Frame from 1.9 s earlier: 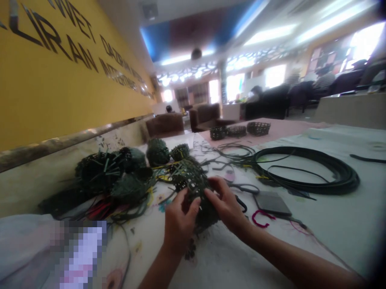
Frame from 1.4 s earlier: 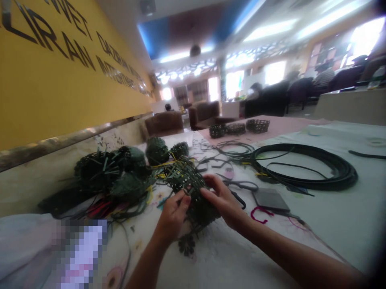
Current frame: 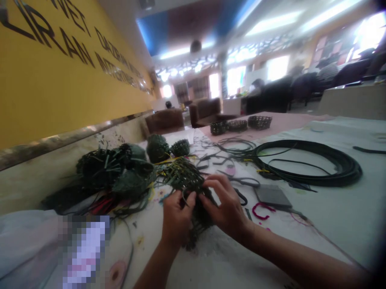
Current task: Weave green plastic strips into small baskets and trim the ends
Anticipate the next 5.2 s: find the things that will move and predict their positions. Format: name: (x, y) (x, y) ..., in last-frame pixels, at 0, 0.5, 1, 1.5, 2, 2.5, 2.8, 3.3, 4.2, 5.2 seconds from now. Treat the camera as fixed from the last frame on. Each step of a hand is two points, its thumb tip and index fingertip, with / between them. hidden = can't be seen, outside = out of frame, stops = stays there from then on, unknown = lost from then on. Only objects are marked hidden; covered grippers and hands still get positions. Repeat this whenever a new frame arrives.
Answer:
left hand: (195, 193)/(193, 203) (200, 197)/(202, 204) (200, 197)/(203, 207) (201, 198)/(205, 204) (201, 197)/(203, 203) (201, 199)/(206, 198) (202, 198)/(205, 198) (198, 194)/(200, 194) stops
right hand: (204, 193)/(204, 186) (209, 189)/(205, 195) (209, 193)/(209, 195) (210, 194)/(210, 198) (210, 195)/(209, 198) (212, 193)/(211, 195) (212, 194)/(211, 196) (211, 194)/(211, 197) (210, 190)/(211, 193) (212, 189)/(211, 191)

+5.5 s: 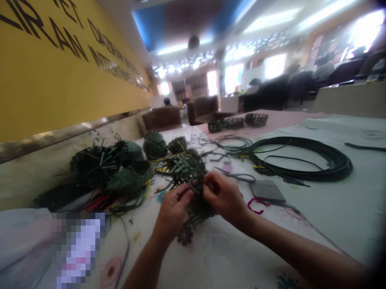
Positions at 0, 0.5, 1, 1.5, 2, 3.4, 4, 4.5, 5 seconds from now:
left hand: (196, 190)/(200, 186) (198, 192)/(197, 192) (189, 186)/(189, 188) (188, 187)/(186, 190) (189, 186)/(189, 185) (193, 188)/(196, 190) (194, 188)/(198, 185) (194, 188)/(198, 185) (196, 191)/(202, 190)
right hand: (208, 186)/(207, 188) (207, 188)/(206, 191) (204, 179)/(205, 180) (203, 184)/(204, 183) (203, 183)/(202, 183) (207, 184)/(203, 184) (202, 186)/(205, 190) (203, 184)/(207, 189) (205, 183)/(206, 186)

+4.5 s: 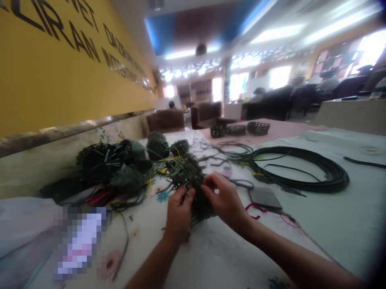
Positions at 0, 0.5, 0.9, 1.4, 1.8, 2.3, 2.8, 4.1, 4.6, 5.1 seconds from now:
unfinished green woven basket: (194, 186) (192, 184) (193, 185) (186, 183) (188, 185) (188, 184) (190, 184) (205, 188) (206, 191) (203, 189)
left hand: (196, 188)/(199, 186) (197, 191)/(203, 191) (200, 192)/(203, 188) (190, 185)/(192, 181) (192, 186)/(196, 189) (194, 188)/(194, 193) (190, 187)/(191, 195) (199, 197)/(202, 204) (218, 206)/(200, 188) (206, 199)/(201, 193)
right hand: (204, 185)/(207, 190) (206, 185)/(207, 187) (208, 184)/(209, 190) (200, 186)/(203, 181) (199, 188)/(199, 177) (199, 191)/(198, 184) (200, 187)/(201, 180) (219, 169)/(218, 157) (211, 178)/(207, 164) (204, 205)/(200, 172)

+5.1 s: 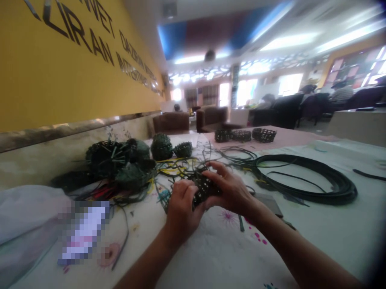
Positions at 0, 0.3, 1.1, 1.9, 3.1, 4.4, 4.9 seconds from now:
unfinished green woven basket: (202, 189) (196, 187) (199, 187) (195, 186) (194, 191) (199, 204) (197, 202)
left hand: (205, 199)/(201, 193) (195, 194)/(192, 188) (203, 201)/(193, 182) (199, 195)/(191, 186) (185, 184)/(185, 192) (202, 204)/(199, 207) (197, 198)/(193, 205)
right hand: (203, 204)/(201, 173) (205, 200)/(197, 173) (202, 200)/(205, 177) (199, 194)/(199, 177) (211, 193)/(203, 176) (213, 199)/(204, 182) (214, 199)/(203, 180)

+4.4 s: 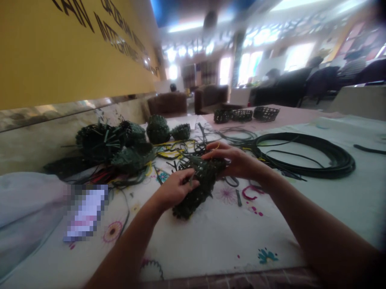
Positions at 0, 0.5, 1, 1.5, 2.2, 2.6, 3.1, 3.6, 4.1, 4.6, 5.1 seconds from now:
unfinished green woven basket: (198, 183) (195, 181) (198, 182) (161, 164) (159, 166) (161, 166) (163, 165) (164, 167) (165, 167) (162, 166) (167, 166)
black-handled scissors: (230, 180) (230, 180) (230, 180) (230, 180) (231, 176) (220, 170) (218, 167) (218, 171) (220, 170) (202, 165) (186, 179)
left hand: (201, 182)/(197, 186) (195, 176)/(191, 184) (201, 181)/(198, 184) (149, 151)/(155, 152) (154, 153)/(151, 154) (156, 155)/(151, 151) (158, 155)/(153, 152) (158, 155)/(156, 154) (158, 156)/(156, 155) (150, 156)/(151, 155) (153, 157)/(155, 157)
right hand: (213, 177)/(203, 161) (213, 178)/(202, 159) (212, 176)/(202, 158) (216, 166)/(218, 163) (224, 175)/(218, 166) (212, 174)/(213, 169) (217, 173)/(217, 163) (226, 171)/(213, 163) (223, 174)/(219, 167) (197, 174)/(192, 162) (189, 192)/(182, 178)

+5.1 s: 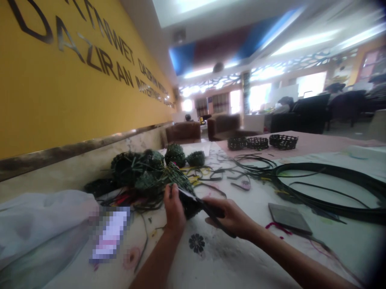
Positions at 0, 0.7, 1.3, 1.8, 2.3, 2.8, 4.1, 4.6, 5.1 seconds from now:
unfinished green woven basket: (185, 193) (188, 192) (189, 195) (193, 197) (194, 197) (196, 198) (207, 198) (209, 205) (203, 196)
black-handled scissors: (204, 206) (201, 205) (204, 198) (203, 197) (204, 198) (206, 197) (247, 201) stops
left hand: (174, 183)/(175, 183) (177, 186)/(179, 186) (177, 186)/(179, 186) (183, 189)/(186, 190) (187, 188)/(188, 192) (192, 191)/(191, 195) (211, 200)/(208, 212) (215, 205)/(215, 210) (186, 185)/(189, 181)
right hand: (207, 221)/(199, 206) (206, 223)/(201, 202) (205, 217)/(207, 203) (203, 218)/(208, 205) (203, 217)/(208, 205) (204, 215)/(211, 207) (217, 192)/(213, 178) (217, 195)/(211, 186) (222, 186)/(214, 191)

